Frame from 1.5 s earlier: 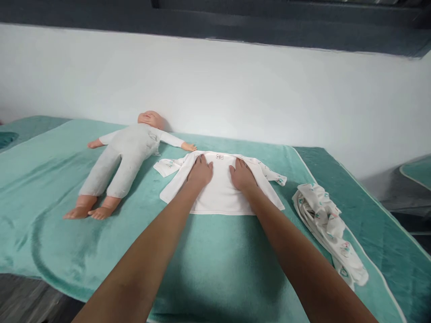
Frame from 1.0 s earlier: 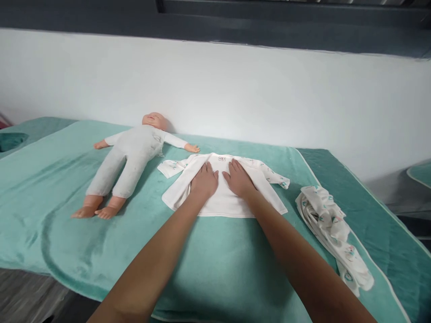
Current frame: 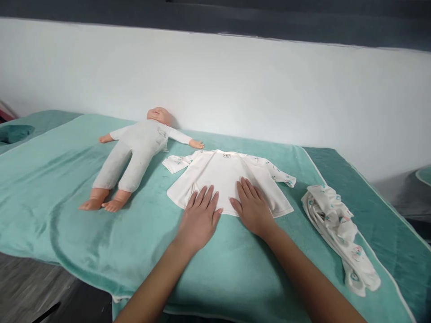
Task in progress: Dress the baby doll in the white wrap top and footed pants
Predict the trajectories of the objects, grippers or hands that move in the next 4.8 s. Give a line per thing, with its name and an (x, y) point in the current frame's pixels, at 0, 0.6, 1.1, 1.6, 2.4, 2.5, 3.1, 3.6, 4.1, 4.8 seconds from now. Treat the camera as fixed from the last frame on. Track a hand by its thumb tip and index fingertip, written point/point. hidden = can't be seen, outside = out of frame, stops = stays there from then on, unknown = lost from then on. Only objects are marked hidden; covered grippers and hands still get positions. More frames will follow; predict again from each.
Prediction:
left hand: (220, 208)/(218, 192) (200, 211)/(199, 204) (194, 210)/(190, 208) (191, 209)/(185, 197) (190, 210)/(187, 198) stops
right hand: (232, 198)/(237, 182) (246, 225)/(251, 202) (252, 224)/(254, 215) (254, 225)/(254, 216) (288, 174)/(295, 174) (286, 175)/(292, 176) (294, 172)/(298, 163) (278, 172)/(276, 176) (266, 172)/(263, 164) (269, 170)/(270, 165)

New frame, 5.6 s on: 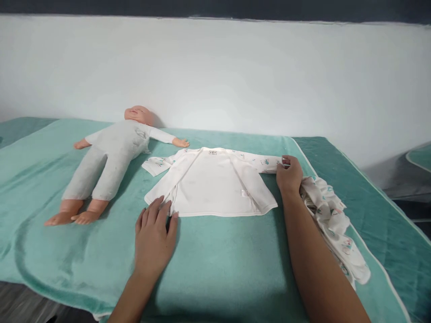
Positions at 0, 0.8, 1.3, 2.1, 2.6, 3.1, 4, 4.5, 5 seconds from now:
left hand: (173, 214)/(172, 202) (173, 214)/(172, 202) (173, 214)/(172, 202) (160, 193)/(155, 183) (152, 165)/(149, 160) (144, 162)/(153, 156) (146, 165)/(159, 159) (168, 168)/(174, 163) (174, 169)/(171, 170)
right hand: (279, 164)/(281, 156) (280, 165)/(278, 156) (257, 165)/(253, 160) (196, 170)/(201, 158) (190, 163)/(198, 152) (190, 163)/(197, 154) (207, 165)/(218, 156) (207, 162)/(217, 152) (197, 175)/(204, 162)

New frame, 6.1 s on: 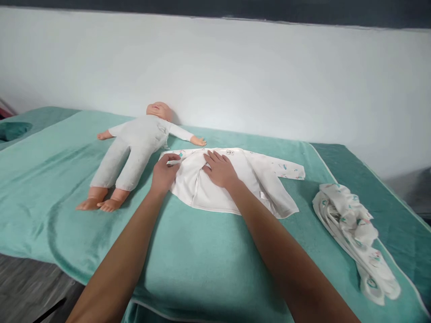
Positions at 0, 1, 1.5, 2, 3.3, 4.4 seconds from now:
white wrap top: (230, 183) (231, 181) (240, 190) (240, 190) (240, 190) (216, 189)
baby doll: (142, 138) (142, 138) (142, 138) (146, 139) (231, 174) (251, 176)
left hand: (180, 164)/(180, 158) (195, 193)/(182, 205) (121, 158)/(122, 151) (125, 135)/(136, 144) (209, 168)/(218, 169) (192, 158)/(192, 157)
right hand: (205, 164)/(204, 154) (250, 177)/(257, 166) (185, 134)/(190, 130) (153, 110)/(161, 118) (198, 151)/(197, 143) (200, 160)/(210, 155)

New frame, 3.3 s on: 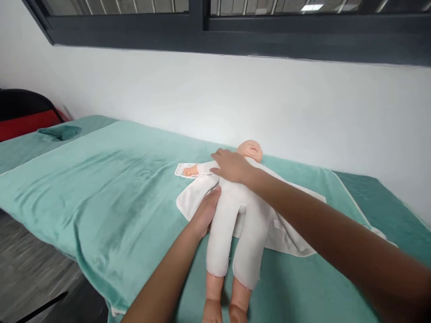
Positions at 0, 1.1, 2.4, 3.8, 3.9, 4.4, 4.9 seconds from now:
white wrap top: (259, 214) (225, 206) (224, 201) (234, 192) (233, 191) (234, 191) (249, 199)
baby doll: (242, 196) (264, 200) (259, 201) (239, 195) stops
left hand: (222, 187)/(230, 189) (205, 174)/(206, 173) (207, 171)/(204, 170) (224, 198)/(224, 186) (224, 210)/(226, 200) (231, 218)/(236, 219) (248, 186)/(248, 174)
right hand: (212, 167)/(213, 159) (213, 177)/(224, 173) (265, 158)/(263, 159) (260, 181)/(262, 170) (260, 181)/(262, 170) (260, 181)/(262, 171) (290, 178)/(284, 179)

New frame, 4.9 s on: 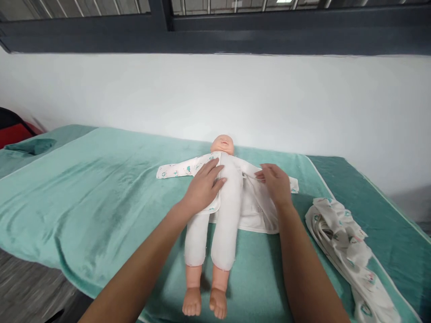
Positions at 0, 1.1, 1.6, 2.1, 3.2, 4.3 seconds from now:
white wrap top: (236, 190) (245, 198) (247, 197) (244, 194) (237, 184) (220, 180)
left hand: (223, 177)/(224, 166) (251, 166)/(260, 162) (249, 168)/(258, 163) (244, 168)/(251, 164) (251, 165)/(253, 161) (219, 160)/(217, 154)
right hand: (263, 165)/(260, 167) (262, 176)/(268, 181) (259, 178)/(269, 181) unknown

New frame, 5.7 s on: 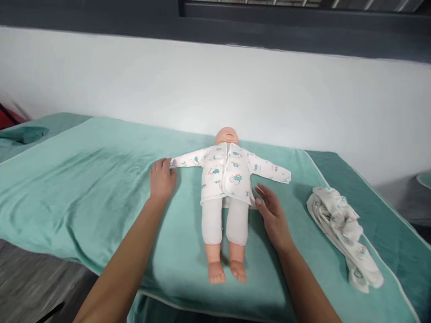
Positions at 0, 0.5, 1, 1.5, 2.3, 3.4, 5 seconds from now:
white wrap top: (226, 172) (228, 173) (229, 173) (230, 173) (229, 173) (234, 167) (232, 164)
baby doll: (226, 181) (226, 181) (226, 181) (226, 181) (226, 182) (232, 174) (231, 173)
white printed footed pants: (341, 229) (341, 229) (341, 229) (341, 229) (341, 229) (341, 229) (291, 225)
left hand: (174, 169)/(173, 159) (204, 205)/(208, 185) (195, 200)/(202, 192) (198, 203)/(203, 197) (210, 171)/(211, 172) (213, 171)/(210, 165) (242, 246)/(246, 236)
right hand: (255, 199)/(257, 185) (258, 203)/(255, 201) (259, 206)/(261, 203) (265, 209)/(261, 198) (252, 177)/(250, 181) (301, 194)/(307, 183) (304, 199)/(282, 196)

